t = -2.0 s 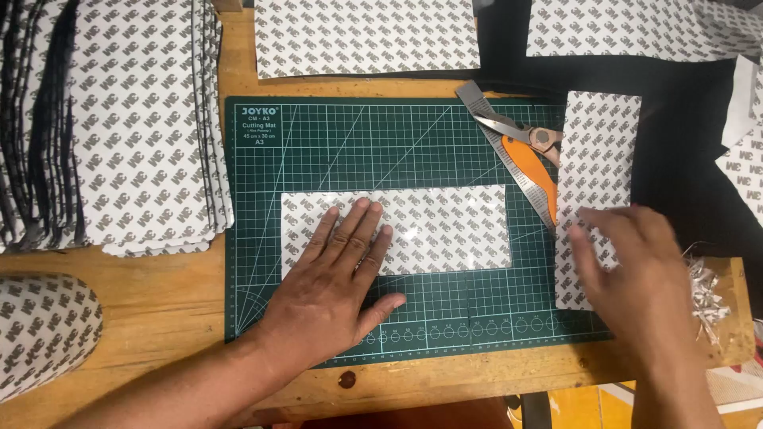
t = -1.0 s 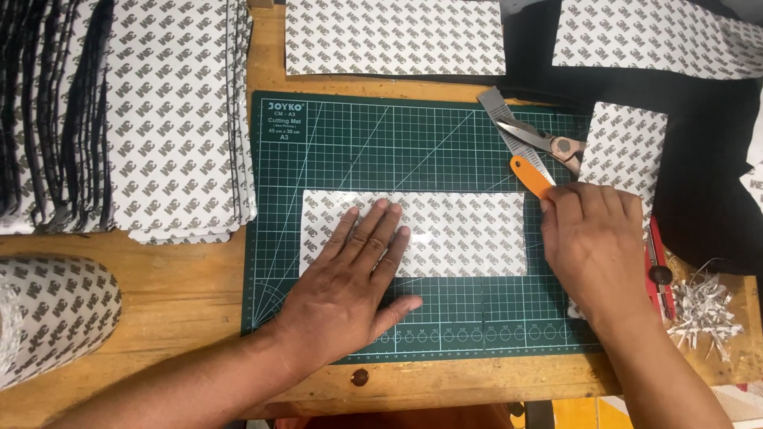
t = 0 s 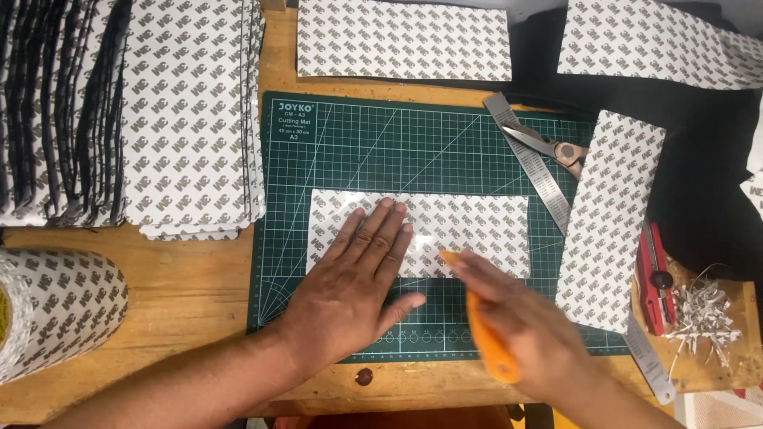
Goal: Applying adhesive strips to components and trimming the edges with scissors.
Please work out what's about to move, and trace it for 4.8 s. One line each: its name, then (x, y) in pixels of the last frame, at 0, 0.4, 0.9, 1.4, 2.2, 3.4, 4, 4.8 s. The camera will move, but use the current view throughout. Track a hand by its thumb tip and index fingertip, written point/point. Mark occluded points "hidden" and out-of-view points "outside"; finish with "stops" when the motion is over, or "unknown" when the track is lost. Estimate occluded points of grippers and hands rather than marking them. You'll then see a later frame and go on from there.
orange plastic scraper: (479, 317) (449, 272) (453, 231) (488, 236) (502, 285) (431, 254) (422, 253) (383, 239)
left hand: (423, 303)/(410, 224) (424, 302)/(410, 222) (424, 303)/(408, 222) (424, 306)/(409, 222) (425, 302)/(417, 225) (432, 316)/(406, 241) (428, 311)/(397, 249) (432, 343)/(386, 264)
right hand: (473, 326)/(482, 336) (469, 292)/(442, 265) (465, 249)/(452, 220) (489, 258)/(486, 246) (509, 308)/(496, 286) (448, 273)/(434, 262) (440, 268)/(430, 265) (400, 262)/(376, 249)

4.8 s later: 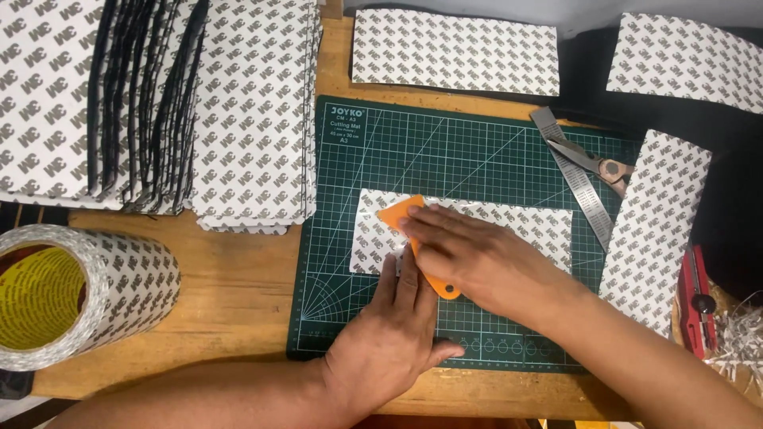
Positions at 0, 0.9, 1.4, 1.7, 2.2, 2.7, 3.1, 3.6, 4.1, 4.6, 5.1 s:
orange plastic scraper: (424, 248) (389, 224) (461, 190) (446, 188) (393, 219) (433, 196) (483, 214) (524, 247) (627, 271) (467, 299) (498, 235)
left hand: (467, 354)/(425, 273) (467, 359)/(422, 269) (466, 346)/(425, 277) (464, 361)/(431, 293) (466, 381)/(436, 292) (465, 383)/(430, 301) (376, 242)/(405, 215) (419, 262)/(406, 226) (425, 261)/(408, 218) (436, 268)/(420, 215) (433, 270)/(417, 216)
right hand: (439, 271)/(417, 257) (425, 241)/(378, 220) (447, 199)/(436, 182) (428, 197)/(423, 181) (381, 225)/(383, 249) (425, 210)/(410, 204) (471, 225)/(455, 210) (506, 258)/(500, 250) (605, 268)/(599, 271) (487, 300)/(460, 270) (510, 253)/(495, 213)

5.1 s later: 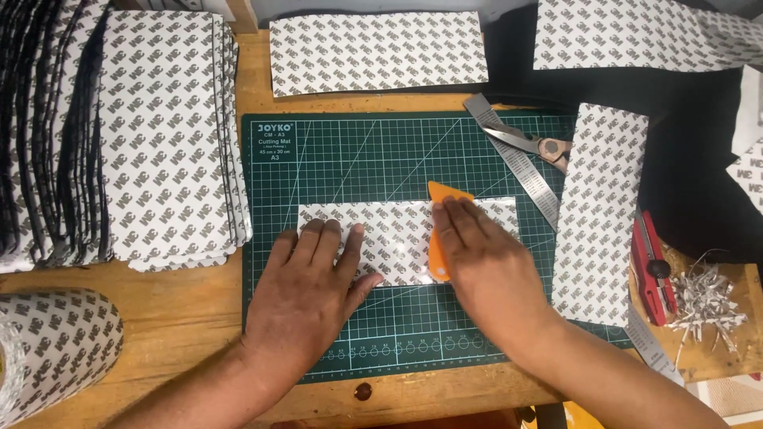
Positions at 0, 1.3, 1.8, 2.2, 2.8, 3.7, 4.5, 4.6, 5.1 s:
orange plastic scraper: (442, 231) (526, 263) (552, 179) (538, 174) (601, 164) (680, 193) (628, 252) (620, 246) (464, 309)
black panel with 3M adhesive backing: (408, 243) (409, 240) (411, 241) (410, 243) (428, 240) (447, 229) (403, 274) (409, 268) (408, 266)
left hand: (379, 277)/(356, 225) (381, 277)/(359, 225) (388, 277)/(371, 214) (385, 271)/(371, 210) (342, 216)/(346, 188) (330, 226)/(329, 212) (350, 330)/(352, 297) (333, 305)/(361, 286) (391, 301)/(380, 253)
right hand: (457, 247)/(435, 210) (532, 286)/(520, 239) (541, 196)/(526, 180) (502, 209)/(516, 207) (533, 195)/(534, 184) (600, 204)/(595, 190) (602, 250)/(556, 257) (613, 238)/(547, 241) (451, 306)/(435, 277)

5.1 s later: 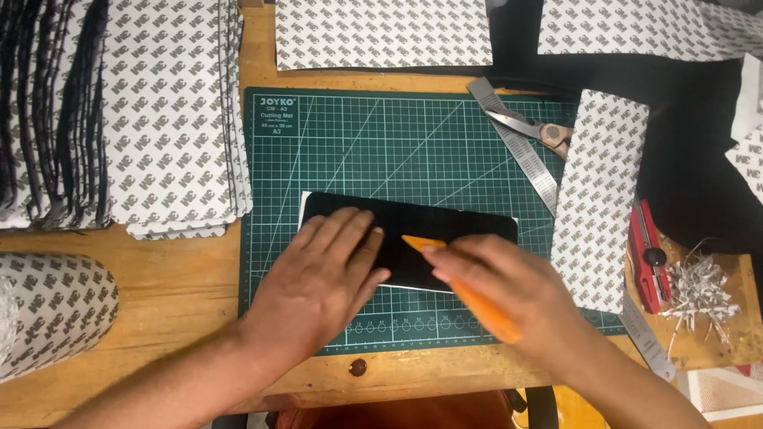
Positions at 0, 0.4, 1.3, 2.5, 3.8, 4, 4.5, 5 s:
orange plastic scraper: (463, 286) (416, 278) (348, 228) (542, 260) (535, 339) (561, 340) (478, 265) (405, 253)
black panel with 3M adhesive backing: (408, 244) (402, 242) (402, 241) (407, 223) (407, 215) (408, 229) (407, 246) (401, 248)
left hand: (390, 278)/(380, 231) (379, 285)/(357, 241) (381, 306)/(339, 259) (361, 273)/(357, 219) (359, 248)/(360, 211) (372, 244)/(365, 209) (413, 343)/(420, 280) (407, 331)/(388, 294)
right hand: (449, 284)/(435, 252) (436, 282)/(399, 250) (374, 238)/(326, 216) (565, 272)/(514, 234) (541, 349)/(498, 311) (583, 381)/(523, 306) (497, 259)/(455, 229) (421, 259)/(384, 224)

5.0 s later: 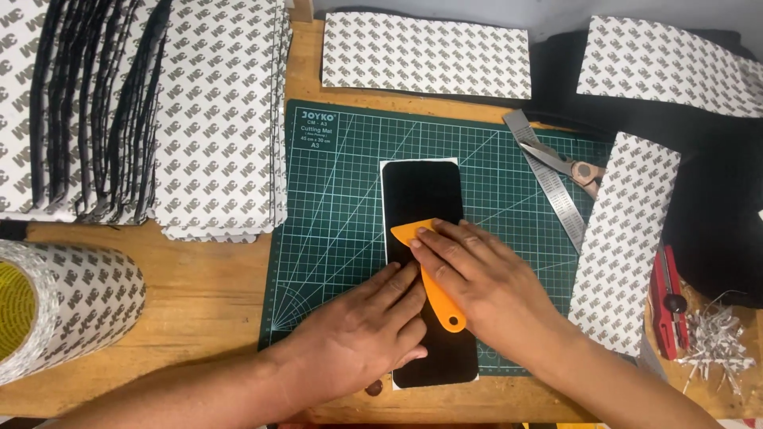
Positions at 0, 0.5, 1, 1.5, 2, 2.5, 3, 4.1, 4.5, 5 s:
orange plastic scraper: (433, 275) (414, 236) (401, 212) (448, 241) (472, 210) (530, 207) (493, 293) (442, 360) (425, 303) (415, 334)
black panel with 3M adhesive backing: (428, 269) (428, 271) (426, 271) (427, 272) (429, 270) (424, 245) (423, 235) stops
left hand: (429, 354)/(412, 315) (426, 347)/(415, 323) (423, 351)/(417, 320) (435, 347)/(432, 281) (425, 324)/(430, 263) (418, 237)/(423, 188) (419, 229)/(422, 180) (414, 221)/(421, 183) stops
right hand: (446, 282)/(415, 245) (424, 243)/(398, 208) (413, 220)/(391, 185) (463, 251)/(438, 211) (468, 217)/(455, 178) (515, 208)/(502, 190) (480, 301)/(461, 280) (449, 349)/(411, 331) (459, 278)/(403, 267) (435, 318)/(394, 300)

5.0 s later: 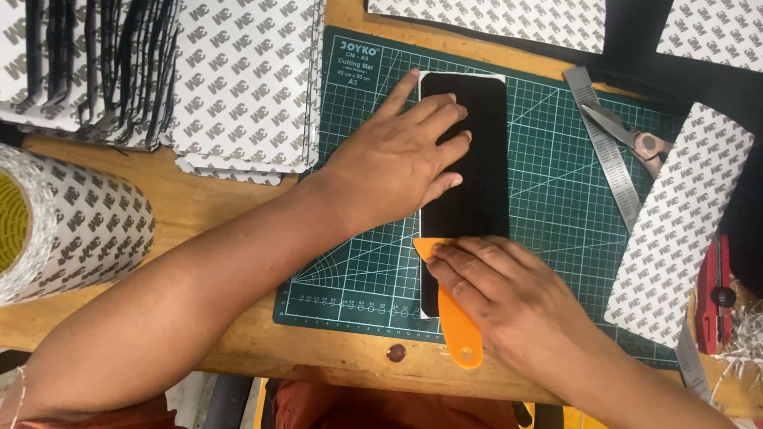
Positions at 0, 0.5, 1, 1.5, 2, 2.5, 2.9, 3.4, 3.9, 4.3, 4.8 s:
orange plastic scraper: (451, 300) (453, 338) (460, 252) (451, 336) (535, 362) (482, 357) (613, 347) (531, 261) (586, 155) (518, 130) (470, 86)
left hand: (458, 181)/(465, 140) (460, 182)/(465, 141) (424, 167)/(471, 138) (425, 164)/(471, 137) (470, 236)/(471, 132) (479, 256)/(490, 183) (454, 272)/(471, 225) (458, 313)/(462, 289) (451, 299)/(465, 277) (478, 338)/(466, 279) (482, 337)/(471, 281)
right hand: (473, 285)/(431, 261) (481, 326)/(426, 295) (499, 239)/(441, 206) (466, 314)/(425, 295) (520, 354)/(513, 319) (487, 350)/(481, 316) (581, 303)/(593, 292) (519, 253)/(508, 219) (560, 176)/(554, 161) (504, 156)/(520, 168) (458, 112)/(481, 124)

